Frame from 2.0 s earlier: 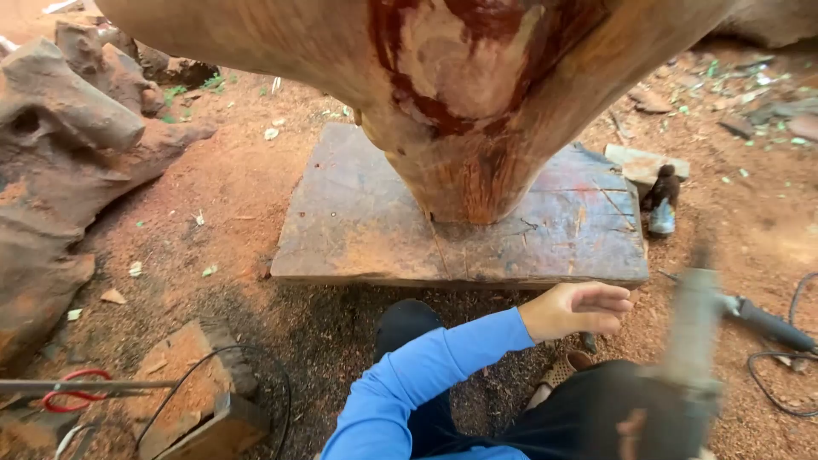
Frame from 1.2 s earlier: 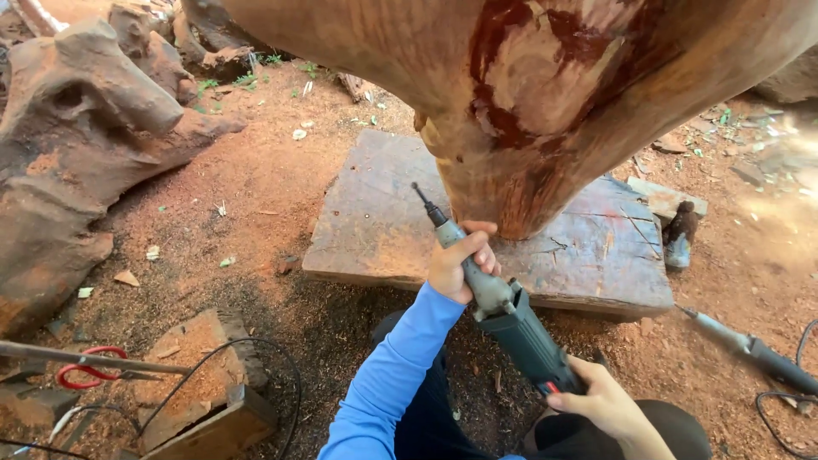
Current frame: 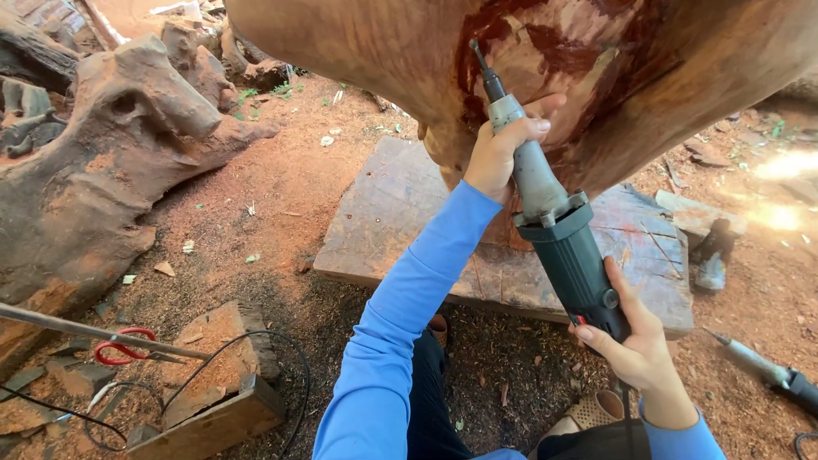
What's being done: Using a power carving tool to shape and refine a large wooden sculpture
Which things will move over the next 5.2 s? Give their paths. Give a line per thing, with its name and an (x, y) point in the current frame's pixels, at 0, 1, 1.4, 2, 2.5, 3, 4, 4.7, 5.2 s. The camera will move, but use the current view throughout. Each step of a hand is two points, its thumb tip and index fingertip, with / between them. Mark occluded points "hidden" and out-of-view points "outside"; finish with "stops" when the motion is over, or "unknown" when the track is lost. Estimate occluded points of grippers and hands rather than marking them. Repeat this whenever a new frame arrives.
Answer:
left hand: (544, 125)/(561, 103) (543, 128)/(541, 121) (539, 133)/(526, 135) (544, 133)/(536, 134) (549, 123)/(557, 113) (549, 124)/(539, 123) (543, 131)/(531, 132) (542, 134)/(535, 136) (541, 140)/(527, 147)

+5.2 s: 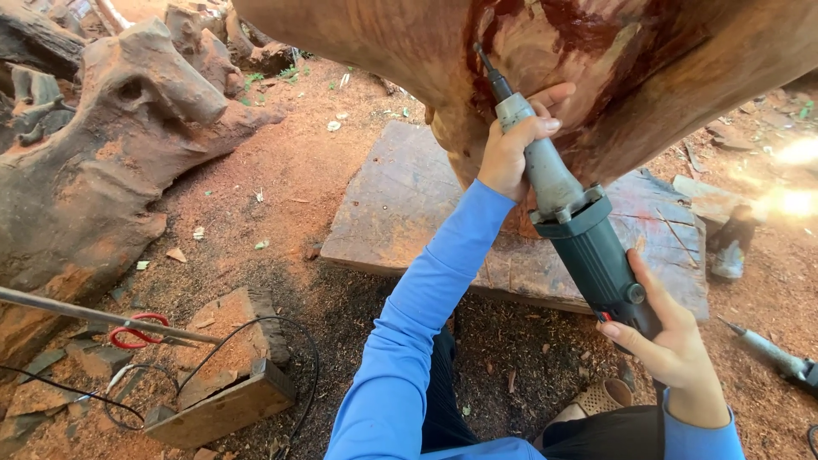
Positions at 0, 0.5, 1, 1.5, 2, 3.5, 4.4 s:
green and silver die grinder: (570, 212) (570, 212) (579, 213) (578, 210) (584, 209) (593, 213) (591, 209)
left hand: (552, 123)/(537, 130) (554, 123)/(539, 129) (556, 123)/(543, 130) (558, 119)/(551, 120) (563, 116)/(556, 120) (562, 127)/(551, 133) (567, 121)/(556, 121)
right hand: (607, 326)/(633, 255) (611, 326)/(637, 255) (627, 328)/(648, 253) (622, 327)/(645, 251) (630, 328)/(654, 252) (649, 331)/(663, 253) (643, 329)/(660, 251)

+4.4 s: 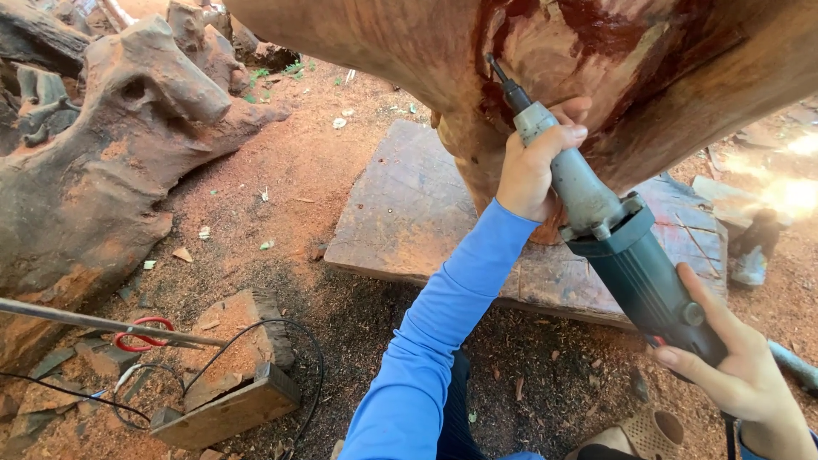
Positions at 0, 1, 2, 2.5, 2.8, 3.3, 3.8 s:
right hand: (660, 355)/(680, 270) (660, 354)/(680, 271) (669, 362)/(689, 273) (675, 356)/(692, 272) (681, 361)/(697, 273) (672, 358)/(692, 270) (673, 358)/(695, 274)

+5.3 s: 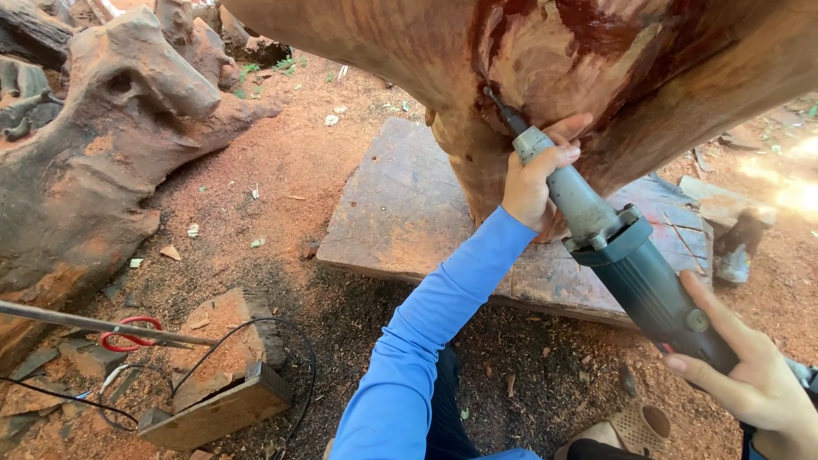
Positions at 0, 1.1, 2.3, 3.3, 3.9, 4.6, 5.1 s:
left hand: (572, 152)/(564, 154) (565, 154)/(573, 134) (569, 157)/(560, 159) (542, 153)/(553, 144) (551, 156)/(561, 138) (567, 156)/(570, 133) (562, 153)/(566, 136)
right hand: (672, 362)/(686, 276) (651, 348)/(661, 271) (661, 346)/(671, 269) (665, 339)/(663, 263) (667, 338)/(670, 262) (657, 334)/(660, 258) (649, 330)/(656, 258)

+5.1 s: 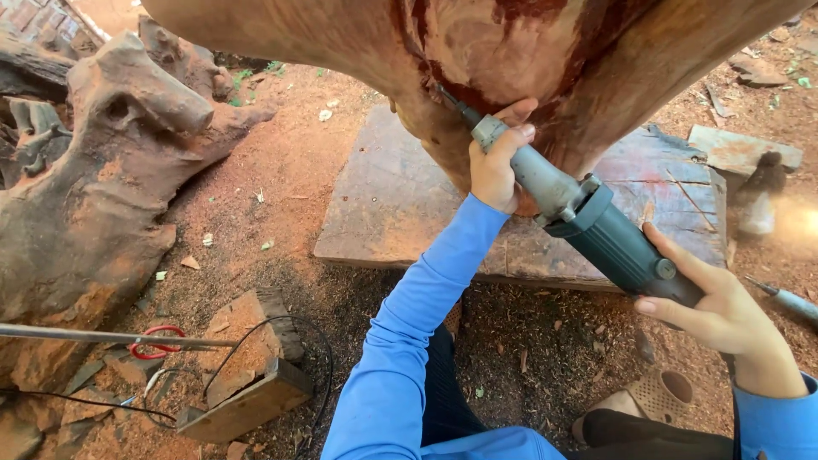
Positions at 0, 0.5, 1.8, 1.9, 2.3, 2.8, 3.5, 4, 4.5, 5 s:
left hand: (528, 129)/(532, 109) (526, 125)/(532, 109) (526, 128)/(532, 108) (527, 129)/(527, 128) (528, 131)/(524, 134) (526, 132)/(523, 137) (529, 134)/(524, 139) (530, 134)/(527, 136) (531, 134)/(533, 130) (526, 134)/(532, 105)

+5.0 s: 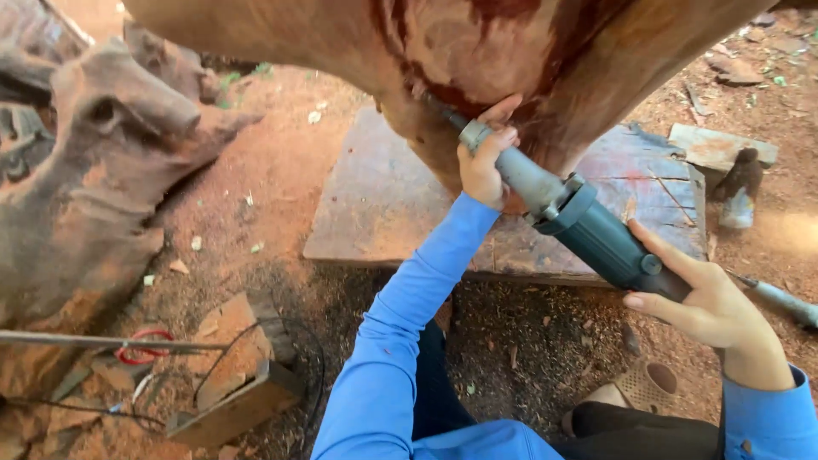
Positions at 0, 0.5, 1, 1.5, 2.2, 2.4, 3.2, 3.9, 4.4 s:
left hand: (509, 131)/(514, 103) (512, 133)/(514, 135) (510, 132)/(519, 110) (510, 132)/(515, 128) (511, 131)/(509, 133) (511, 129)/(513, 123) (511, 131)/(507, 136) (505, 134)/(503, 144) (503, 134)/(502, 145)

